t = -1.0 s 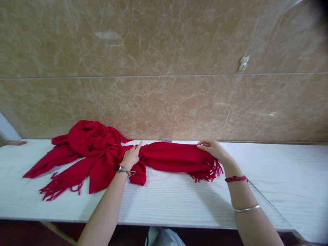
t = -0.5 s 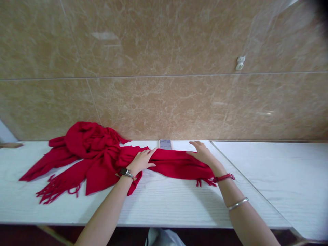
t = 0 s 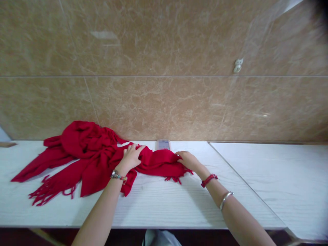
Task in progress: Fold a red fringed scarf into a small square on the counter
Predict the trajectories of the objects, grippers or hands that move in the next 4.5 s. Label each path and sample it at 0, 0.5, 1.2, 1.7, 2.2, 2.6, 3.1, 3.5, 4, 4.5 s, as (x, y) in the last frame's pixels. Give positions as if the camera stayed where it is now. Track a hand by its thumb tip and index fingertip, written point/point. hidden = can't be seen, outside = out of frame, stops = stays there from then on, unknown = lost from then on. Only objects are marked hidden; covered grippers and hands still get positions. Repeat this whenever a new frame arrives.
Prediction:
red fringed scarf: (139, 161) (138, 160) (141, 162) (141, 164) (141, 164) (140, 165) (135, 167) (139, 165) (144, 150) (153, 173)
left hand: (138, 159)/(142, 146) (153, 162)/(152, 159) (152, 150)/(154, 150) (151, 154)/(153, 153) (146, 157)/(141, 160) (166, 156)/(168, 157) (142, 151)/(139, 151) (156, 148)/(155, 148) (124, 123)/(122, 128) (143, 128)/(140, 132)
right hand: (179, 159)/(175, 155) (183, 153)/(180, 149) (179, 153)/(177, 148) (181, 163)/(176, 158) (183, 157)/(180, 157) (184, 155)/(182, 157) (190, 149)/(188, 150) (196, 142)/(192, 141) (232, 115)/(228, 114) (203, 124)/(200, 123)

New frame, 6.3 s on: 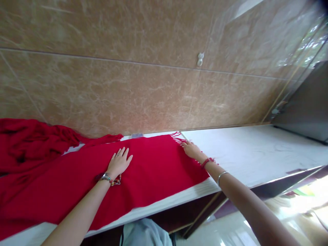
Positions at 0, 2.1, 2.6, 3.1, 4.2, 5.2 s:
right hand: (188, 149)/(185, 147) (175, 136)/(173, 132) (176, 135)/(173, 134) unknown

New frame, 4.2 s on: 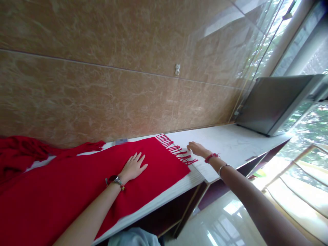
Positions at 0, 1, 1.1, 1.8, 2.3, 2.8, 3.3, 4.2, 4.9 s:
red fringed scarf: (92, 188) (94, 188) (94, 188) (93, 190) (93, 191) (91, 192) (91, 192) (77, 196) (95, 188)
right hand: (192, 149)/(186, 151) (199, 152)/(194, 154) (201, 151)/(195, 152) (177, 144)/(173, 141) (180, 143)/(177, 141) (178, 149)/(175, 145) (177, 157)/(172, 154) (172, 164)/(169, 157) (204, 165)/(201, 168)

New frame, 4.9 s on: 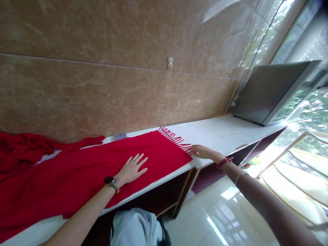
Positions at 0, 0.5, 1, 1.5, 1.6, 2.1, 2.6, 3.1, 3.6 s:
red fringed scarf: (97, 174) (97, 174) (98, 175) (98, 175) (98, 175) (99, 175) (93, 178) (98, 179) (108, 178)
right hand: (195, 154)/(192, 156) (190, 156)/(187, 155) (190, 148)/(189, 146) (191, 154)/(186, 154) (193, 156)/(187, 156) (198, 147)/(193, 147) (162, 154)/(159, 148) (138, 147)/(137, 141) (149, 145)/(148, 139)

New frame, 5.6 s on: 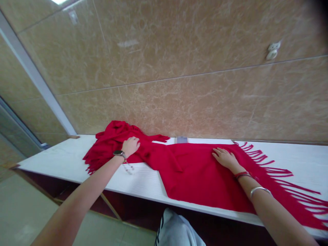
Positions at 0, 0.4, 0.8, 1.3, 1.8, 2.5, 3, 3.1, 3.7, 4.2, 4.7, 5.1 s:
red fringed scarf: (172, 165) (172, 161) (173, 166) (178, 169) (178, 168) (177, 169) (180, 165) (181, 166) (179, 165) (180, 162) (180, 162) (182, 165)
right hand: (213, 154)/(213, 150) (214, 154)/(213, 149) (215, 154)/(215, 149) (231, 159)/(229, 153) (234, 159)/(234, 153) (208, 158)/(206, 151) (203, 162)/(199, 155) (198, 174)/(191, 165) (198, 178)/(192, 173) (199, 177)/(194, 175) stops

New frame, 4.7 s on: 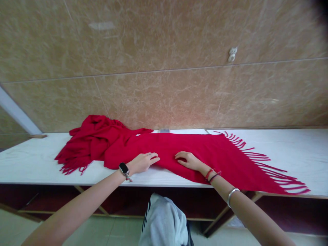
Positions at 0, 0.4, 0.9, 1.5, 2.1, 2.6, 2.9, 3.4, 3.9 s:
red fringed scarf: (162, 150) (163, 154) (162, 156) (159, 159) (161, 161) (158, 161) (158, 161) (160, 163) (158, 160)
left hand: (150, 161)/(159, 160) (143, 166)/(156, 162) (129, 169)/(147, 166) (152, 156)/(151, 148) (152, 146)/(151, 141) stops
right hand: (178, 161)/(174, 160) (178, 161)/(174, 160) (179, 161)/(174, 160) (178, 170)/(171, 157) (192, 146)/(192, 140) (178, 140)/(178, 135) (187, 141)/(186, 136) (219, 138)/(218, 135) (181, 147)/(180, 139)

